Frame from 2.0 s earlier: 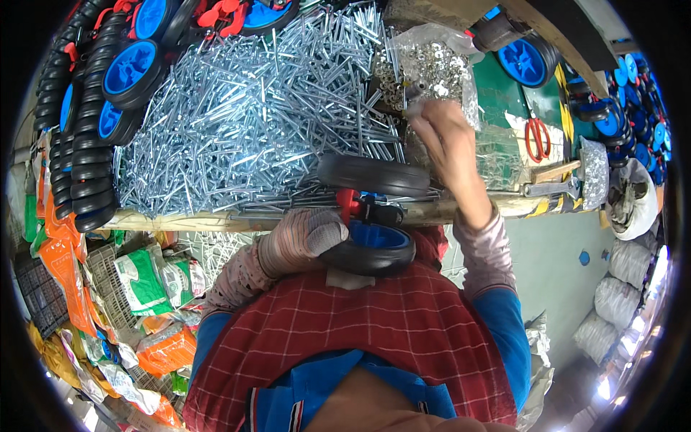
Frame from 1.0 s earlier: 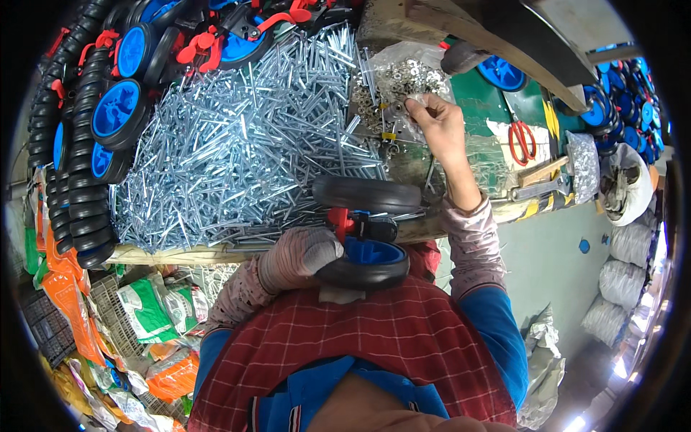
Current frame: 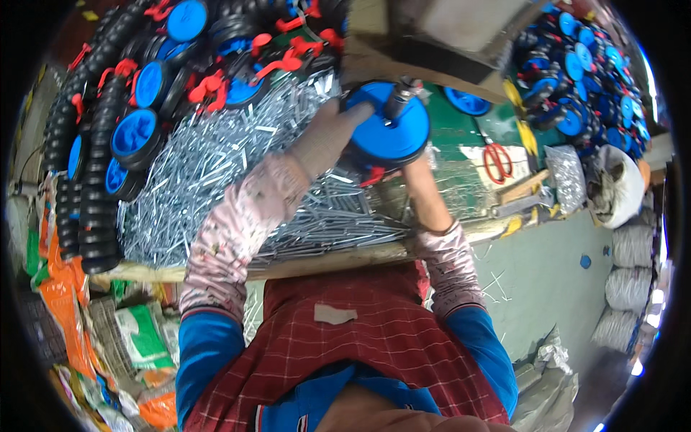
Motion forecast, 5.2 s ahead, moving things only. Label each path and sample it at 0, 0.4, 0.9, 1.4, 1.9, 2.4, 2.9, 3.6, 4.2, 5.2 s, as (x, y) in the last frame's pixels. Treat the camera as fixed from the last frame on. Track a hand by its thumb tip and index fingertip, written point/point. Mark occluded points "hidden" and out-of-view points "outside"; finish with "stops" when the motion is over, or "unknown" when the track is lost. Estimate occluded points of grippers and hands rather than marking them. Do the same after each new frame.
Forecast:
twin-wheel caster with red brake: (385, 127) (600, 65) hidden hidden hidden hidden hidden hidden hidden hidden
black wheel with blue hub: (134, 135) (134, 135) (130, 140) (156, 170) (170, 201) (189, 185) (152, 197) (210, 244) (250, 285) (246, 265)
black wheel with blue hub: (149, 150) (149, 150) (165, 167) (180, 182) (210, 168) (242, 155) (238, 165) stops
black caster bracket with red brake: hidden hidden hidden hidden hidden hidden (201, 95) (251, 66) (275, 87) (262, 229)
steel axle pin: hidden hidden hidden hidden (257, 125) (243, 136) (224, 151) (241, 197) (256, 230) (260, 210)
left hand: (362, 112)/(357, 110) (224, 174)/(220, 146) (144, 165)/(135, 147) (183, 206)/(168, 189) (218, 215)/(205, 204) (249, 202)/(231, 193) (177, 198)/(165, 168) (237, 270)/(222, 225) (251, 284)/(254, 269) (238, 265)/(260, 273)
right hand: (389, 140)/(380, 136) (593, 115)/(585, 110) (332, 188)/(327, 175) (291, 193)/(275, 180) (256, 136)/(258, 128) (251, 120)/(263, 114) (242, 148)/(232, 136) (266, 68)/(257, 63) (273, 90)/(267, 87) (283, 203)/(267, 194)

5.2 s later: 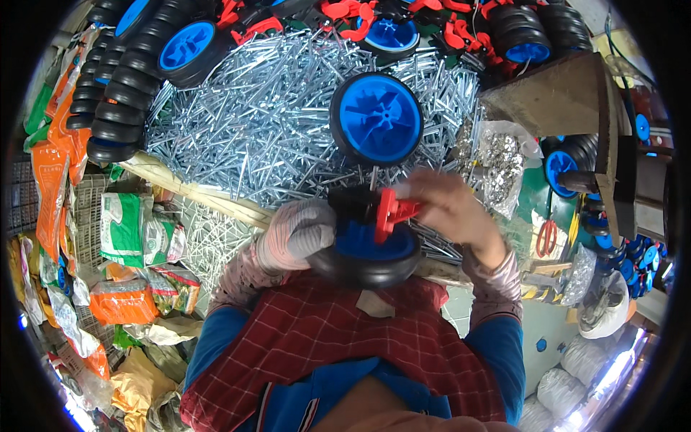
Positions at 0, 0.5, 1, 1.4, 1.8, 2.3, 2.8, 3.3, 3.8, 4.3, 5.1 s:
black wheel with blue hub: (365, 253) (395, 277) (426, 289) (415, 271) (415, 272) (478, 189) (477, 183) hidden hidden hidden hidden
black wheel with blue hub: (377, 119) (424, 167) (457, 230) (440, 218) (446, 216) (504, 164) (503, 160) hidden hidden hidden hidden
black wheel with blue hub: (561, 173) (561, 173) (561, 173) (561, 173) (561, 173) (561, 173) (561, 173) (561, 173) (514, 226) (429, 215) (390, 127)
black wheel with blue hub: hidden hidden hidden hidden hidden hidden hidden hidden (490, 220) (473, 220) (440, 221)
black caster bracket with red brake: (378, 208) (423, 245) (458, 267) (444, 247) (447, 248) (489, 210) (487, 207) hidden hidden hidden hidden
steel axle pin: (374, 180) (419, 214) hidden hidden hidden hidden hidden hidden hidden hidden hidden
small metal washer: hidden hidden hidden (489, 171) (489, 167) (508, 160) hidden hidden hidden hidden hidden
left hand: (326, 232)/(331, 242) (370, 233)/(383, 256) (428, 261)/(436, 264) (391, 264)/(406, 253) (399, 269)/(411, 250) (521, 161)/(506, 147) (510, 157)/(502, 140) (407, 239)/(420, 214) (424, 273)/(450, 260) (399, 247)/(408, 247) (367, 141)/(370, 109)
right hand: (415, 196)/(399, 174) (454, 171)/(461, 165) (470, 249)/(485, 225) (491, 174)/(497, 172) (491, 172)/(487, 174) (496, 175)/(490, 167) (495, 176)/(487, 167) (630, 226)/(635, 216) (538, 217)/(544, 201) (453, 91)/(461, 89) (428, 128)/(429, 120)

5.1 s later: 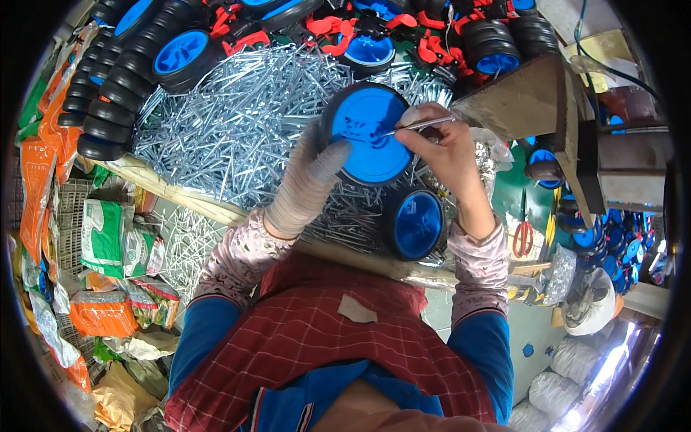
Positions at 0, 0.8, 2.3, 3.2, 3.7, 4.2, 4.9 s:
black wheel with blue hub: (367, 134) (365, 177) (373, 290) (379, 294) (382, 289) (388, 301) (389, 291)
black wheel with blue hub: (416, 224) (416, 224) (416, 224) (403, 215) (414, 225) (408, 224) (410, 233)
black caster bracket with red brake: hidden (428, 61) (426, 222) (404, 271) (407, 271) (413, 276) (411, 265)
steel axle pin: (421, 125) hidden (405, 245) (405, 254) (408, 251) (413, 257) hidden
left hand: (345, 145)/(348, 117) (357, 209)/(331, 147) (357, 259)/(340, 258) (365, 291)/(361, 277) (382, 294)/(389, 261) (389, 274)/(402, 269) (375, 297)/(386, 276)
right hand: (402, 135)/(403, 127) (431, 72)/(441, 74) (449, 241)/(435, 216) (429, 216)/(438, 210) (436, 232)/(451, 219) (429, 239)/(446, 218) (429, 245)/(441, 224)

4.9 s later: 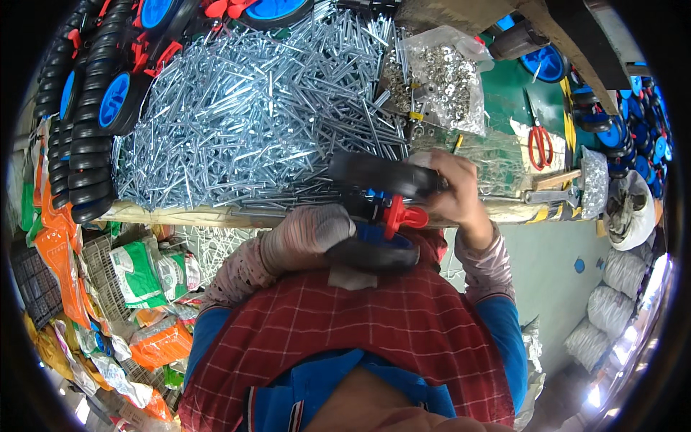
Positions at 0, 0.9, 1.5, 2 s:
black wheel with blue hub: (371, 249) (378, 238) (431, 116) (425, 108)
black wheel with blue hub: (384, 174) (391, 166) (447, 81) (446, 79)
black caster bracket with red brake: (390, 213) (398, 203) (456, 139) (450, 134)
small metal washer: hidden (431, 92) (453, 77) hidden
left hand: (357, 260)/(363, 233) (350, 246)/(356, 220) (453, 61)/(435, 47) (434, 57)/(429, 43)
right hand: (411, 183)/(416, 154) (441, 104)/(442, 95) (447, 101)/(442, 90) (443, 96)/(434, 85)

